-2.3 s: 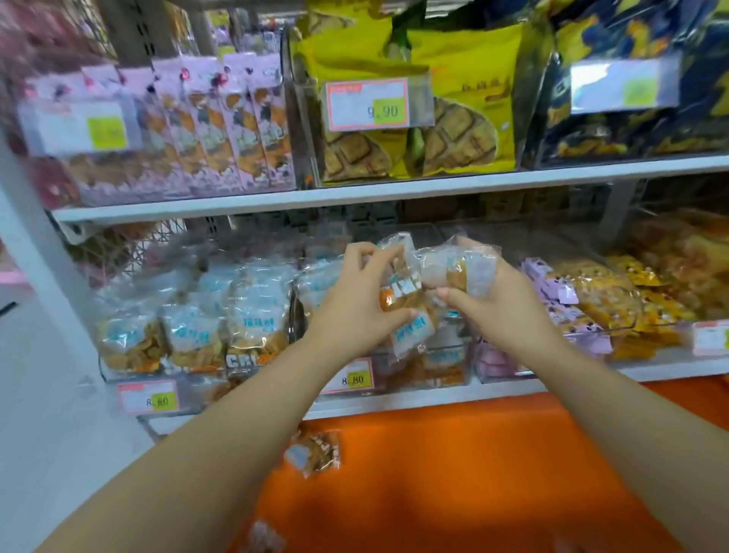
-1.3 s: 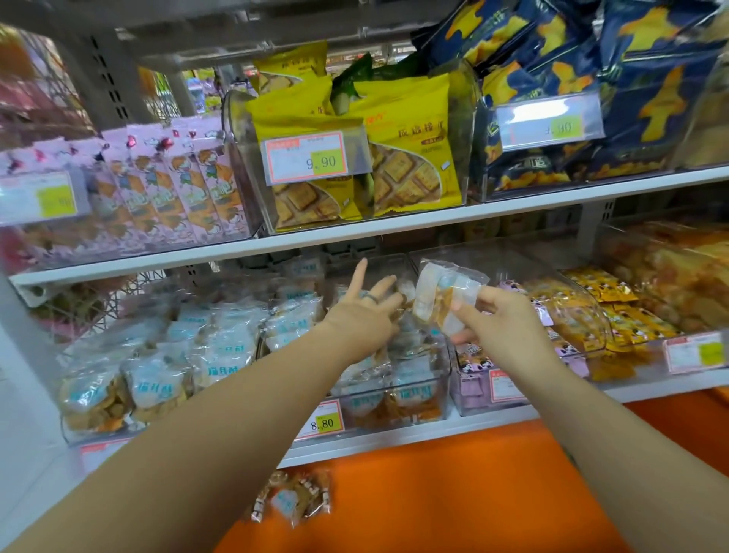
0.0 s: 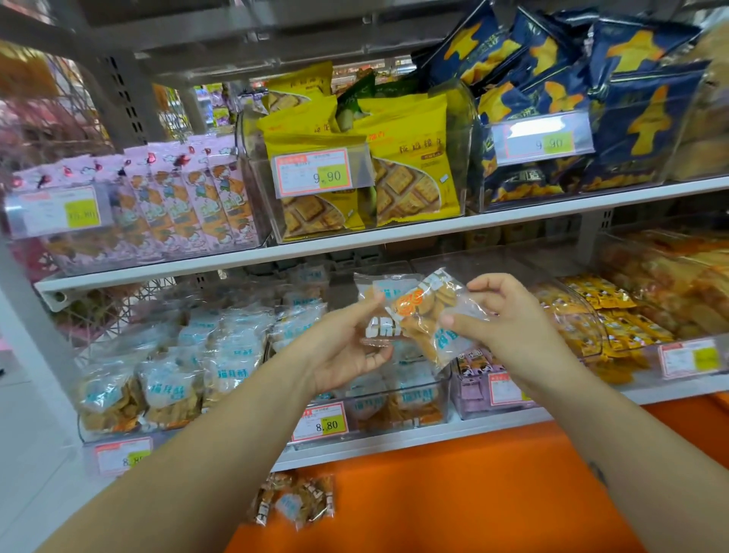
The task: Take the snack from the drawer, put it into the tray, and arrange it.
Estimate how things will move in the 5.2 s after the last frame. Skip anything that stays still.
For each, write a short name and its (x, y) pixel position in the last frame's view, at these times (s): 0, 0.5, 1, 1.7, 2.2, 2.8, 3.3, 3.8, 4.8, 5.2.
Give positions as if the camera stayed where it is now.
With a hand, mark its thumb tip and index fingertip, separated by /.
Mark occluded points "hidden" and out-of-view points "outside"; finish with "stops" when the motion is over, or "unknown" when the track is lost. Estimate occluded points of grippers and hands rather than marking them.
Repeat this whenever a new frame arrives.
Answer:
clear snack packet with blue lettering: (382, 306) (383, 309) (401, 346) (325, 333) (294, 351) (293, 352) (290, 348) (296, 349) hidden hidden
clear snack packet with blue lettering: (436, 316) (444, 332) (424, 347) (348, 339) (311, 368) (307, 372) (306, 372) (308, 382) stops
clear snack packet with blue lettering: hidden hidden hidden hidden (338, 325) (338, 325) (338, 325) (350, 326) (297, 348) (277, 329)
left hand: (388, 297)/(400, 307) (383, 327)/(380, 292) (434, 362)/(426, 314) (243, 325)/(246, 303) (280, 406)/(277, 342) (284, 399)/(283, 351) (288, 384)/(285, 344) (294, 380)/(290, 343) (283, 340)/(286, 329) (263, 322)/(258, 316)
right hand: (438, 315)/(464, 283) (444, 314)/(451, 284) (412, 327)/(421, 296) (342, 362)/(348, 312) (301, 391)/(319, 332) (302, 378)/(302, 339) (305, 378)/(314, 374) (350, 340)/(358, 304) (378, 335)/(361, 319) (409, 322)/(392, 309)

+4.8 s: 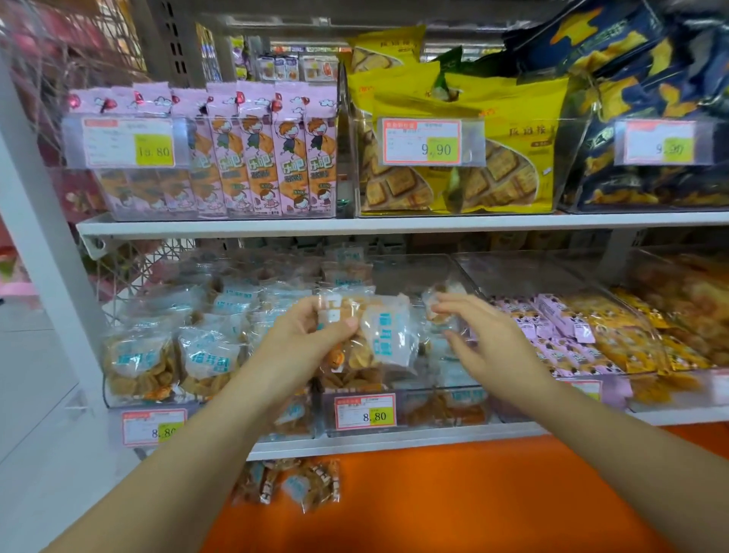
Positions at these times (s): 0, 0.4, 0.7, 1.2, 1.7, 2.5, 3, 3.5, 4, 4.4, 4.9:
clear snack packet with blue lettering: (368, 332) (342, 309) (350, 309) (386, 328) (383, 310) (394, 328) (429, 282) (394, 265) (385, 265) (390, 271) (390, 271)
clear snack packet with blue lettering: (444, 303) (432, 296) (443, 322) (441, 326) (418, 366) (411, 346) (436, 294) (397, 271) (388, 272) (391, 281) (391, 281)
left hand: (358, 321)/(357, 310) (330, 299)/(322, 292) (344, 317)/(329, 304) (390, 351)/(390, 308) (378, 317)/(388, 304) (405, 339)/(395, 327) (386, 319)/(369, 266) (365, 357)/(363, 295) (367, 360)/(363, 297) (371, 363)/(366, 295) unknown
right hand: (444, 327)/(426, 309) (460, 317)/(439, 301) (443, 332)/(470, 311) (437, 335)/(452, 314) (419, 375)/(422, 339) (413, 349)/(424, 318) (432, 315)/(444, 285) (388, 286)/(397, 270) (394, 281)/(382, 257) (398, 295)/(405, 245) unknown

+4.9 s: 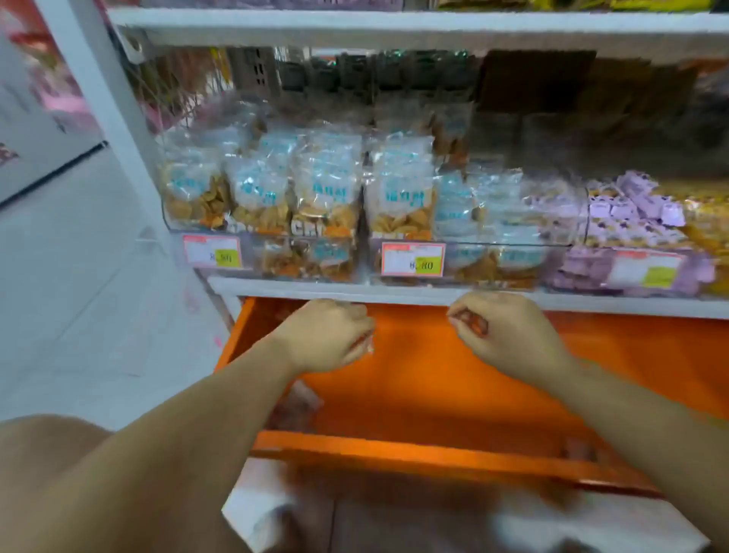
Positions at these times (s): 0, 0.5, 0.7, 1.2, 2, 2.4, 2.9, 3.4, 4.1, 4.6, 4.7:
clear snack packet with blue lettering: hidden (319, 320) (319, 320) (319, 320) (340, 355) (350, 374) (375, 370) (511, 256) (548, 143) (583, 114) (580, 111)
clear snack packet with blue lettering: (297, 328) (297, 328) (297, 328) (299, 328) (350, 399) (350, 417) (351, 415) (457, 329) (514, 206) (512, 199) (511, 198)
clear snack packet with blue lettering: (345, 341) (345, 341) (345, 341) (336, 346) (385, 397) (413, 403) (436, 396) (579, 289) (619, 139) (596, 151) (573, 171)
clear snack packet with blue lettering: hidden hidden hidden hidden (393, 423) (420, 428) (453, 427) (597, 340) (625, 161) (595, 180) (594, 179)

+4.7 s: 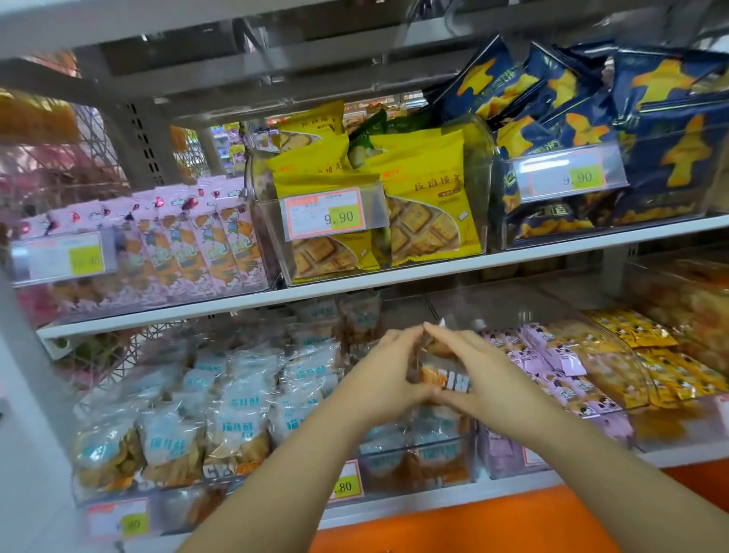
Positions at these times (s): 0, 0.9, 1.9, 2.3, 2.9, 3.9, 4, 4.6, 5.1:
clear snack packet with blue lettering: (414, 336) (367, 335) (333, 319) (358, 324) (361, 326) hidden hidden hidden hidden
clear snack packet with blue lettering: (442, 367) (442, 352) (395, 347) (414, 324) (412, 323) (389, 323) (390, 326) (415, 328) (420, 322)
left hand: (440, 387)/(431, 319) (370, 345)/(347, 290) (354, 327)/(343, 322) (345, 323)/(350, 315) (354, 311)/(351, 311) (357, 309)/(350, 323) (361, 311)/(353, 323) (388, 319)/(372, 311) (398, 326)/(366, 308)
right hand: (426, 387)/(418, 317) (456, 356)/(446, 319) (405, 348)/(399, 333) (423, 321)/(418, 309) (429, 330)/(425, 328) (402, 339)/(412, 336) (401, 343)/(413, 338) (418, 334)/(428, 301) (420, 330)/(404, 311)

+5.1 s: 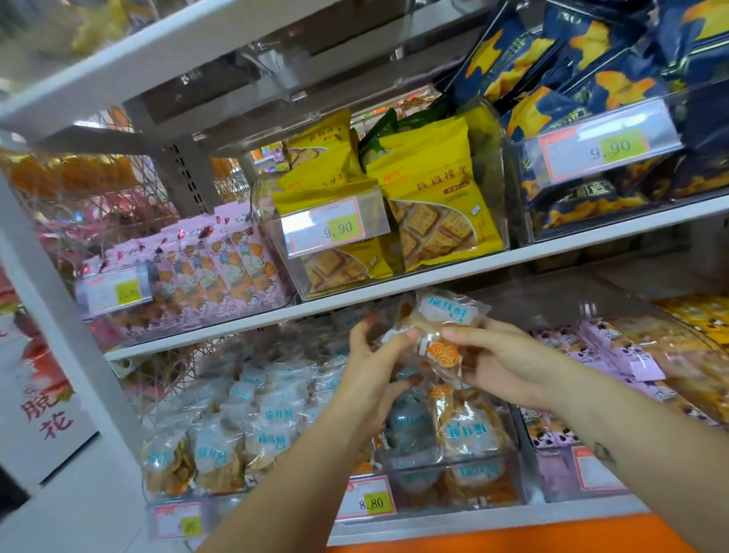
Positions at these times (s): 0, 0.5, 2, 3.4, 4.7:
clear snack packet with blue lettering: (438, 385) (438, 385) (438, 385) (438, 385) (458, 395)
clear snack packet with blue lettering: (439, 331) (406, 347) (393, 348) stops
clear snack packet with blue lettering: (465, 424) (465, 424) (465, 424) (443, 371) (507, 365)
left hand: (419, 334)/(388, 316) (411, 376)/(390, 329) (332, 404)/(350, 362) (369, 390)/(375, 357) (458, 403)/(446, 383)
right hand: (439, 339)/(428, 317) (414, 372)/(398, 341) (399, 354)/(388, 326) (443, 383)/(458, 366) (507, 370)/(513, 362)

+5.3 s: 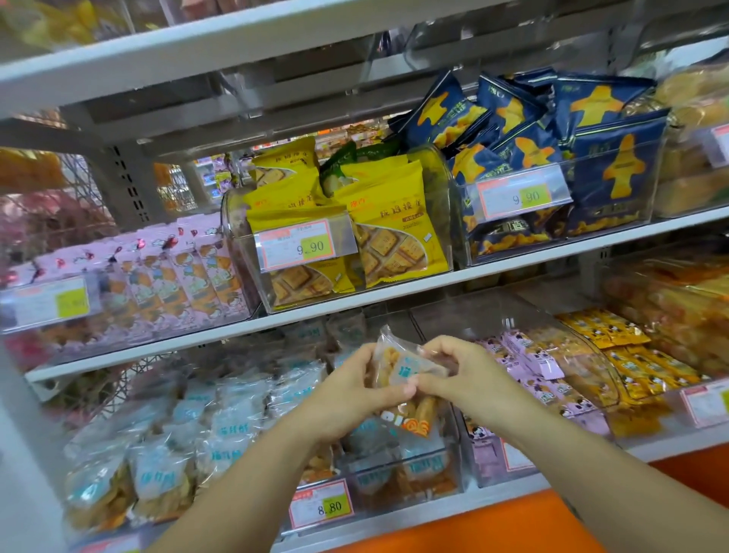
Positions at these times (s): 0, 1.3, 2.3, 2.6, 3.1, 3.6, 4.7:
clear snack packet with blue lettering: (396, 379) (355, 372) (351, 377) (351, 377) hidden hidden hidden
clear snack packet with blue lettering: (408, 385) (361, 390) (355, 397) (355, 397) hidden hidden hidden
left hand: (414, 388)/(404, 358) (309, 445)/(312, 381) (281, 503)/(287, 493) outside outside outside outside
right hand: (407, 379)/(414, 364) (362, 387)/(372, 335) (365, 451)/(362, 444) outside outside outside outside

